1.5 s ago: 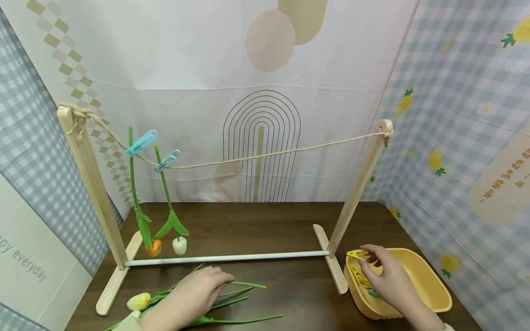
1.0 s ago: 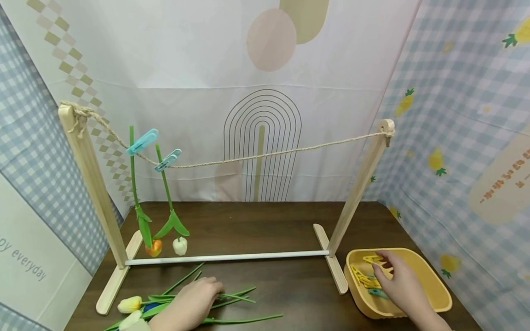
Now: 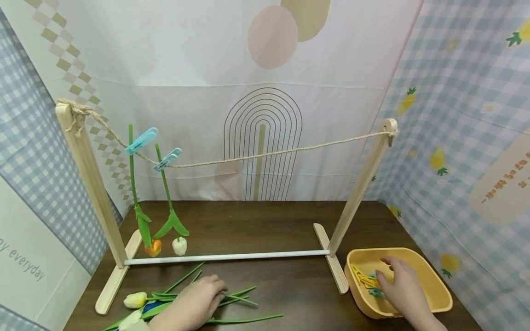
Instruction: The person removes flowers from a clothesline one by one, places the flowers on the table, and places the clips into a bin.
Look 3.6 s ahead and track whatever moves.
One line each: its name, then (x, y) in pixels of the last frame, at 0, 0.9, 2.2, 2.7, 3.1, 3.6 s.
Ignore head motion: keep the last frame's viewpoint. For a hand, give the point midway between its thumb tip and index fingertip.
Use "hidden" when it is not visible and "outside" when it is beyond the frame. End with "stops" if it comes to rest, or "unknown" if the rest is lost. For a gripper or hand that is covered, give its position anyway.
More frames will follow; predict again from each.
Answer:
left hand: (229, 297) (214, 273) (166, 203) (179, 192) (177, 187) (176, 188)
right hand: (378, 266) (342, 257) (222, 187) (190, 151) (173, 151) (174, 155)

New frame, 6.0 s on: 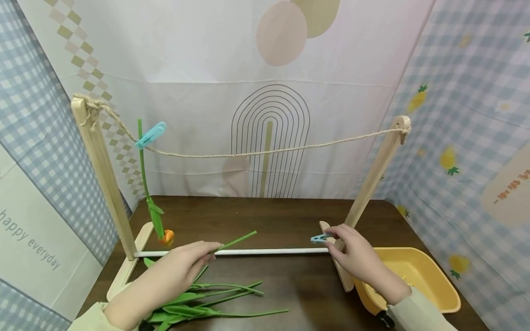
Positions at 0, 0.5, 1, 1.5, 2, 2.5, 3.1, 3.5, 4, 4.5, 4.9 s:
white tulip: (195, 258) (180, 269) (175, 283) (171, 291) (174, 287) (170, 298) stops
gray-blue clothespin: (320, 239) (340, 247) (368, 251) (378, 258) (380, 267) (388, 275) (388, 275) (388, 275) hidden hidden hidden
left hand: (220, 253) (218, 264) (220, 278) (223, 287) (222, 290) (221, 289) (220, 279) (203, 255) (152, 199) (141, 171) (150, 173)
right hand: (326, 239) (346, 247) (373, 251) (382, 255) (385, 262) (386, 264) (367, 258) (319, 240) (251, 205) (178, 145) (159, 132)

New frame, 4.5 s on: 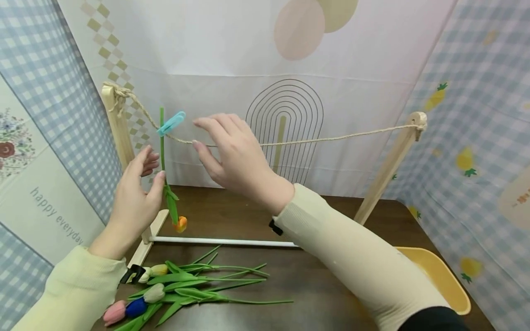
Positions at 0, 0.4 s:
right hand: (197, 134) (179, 122)

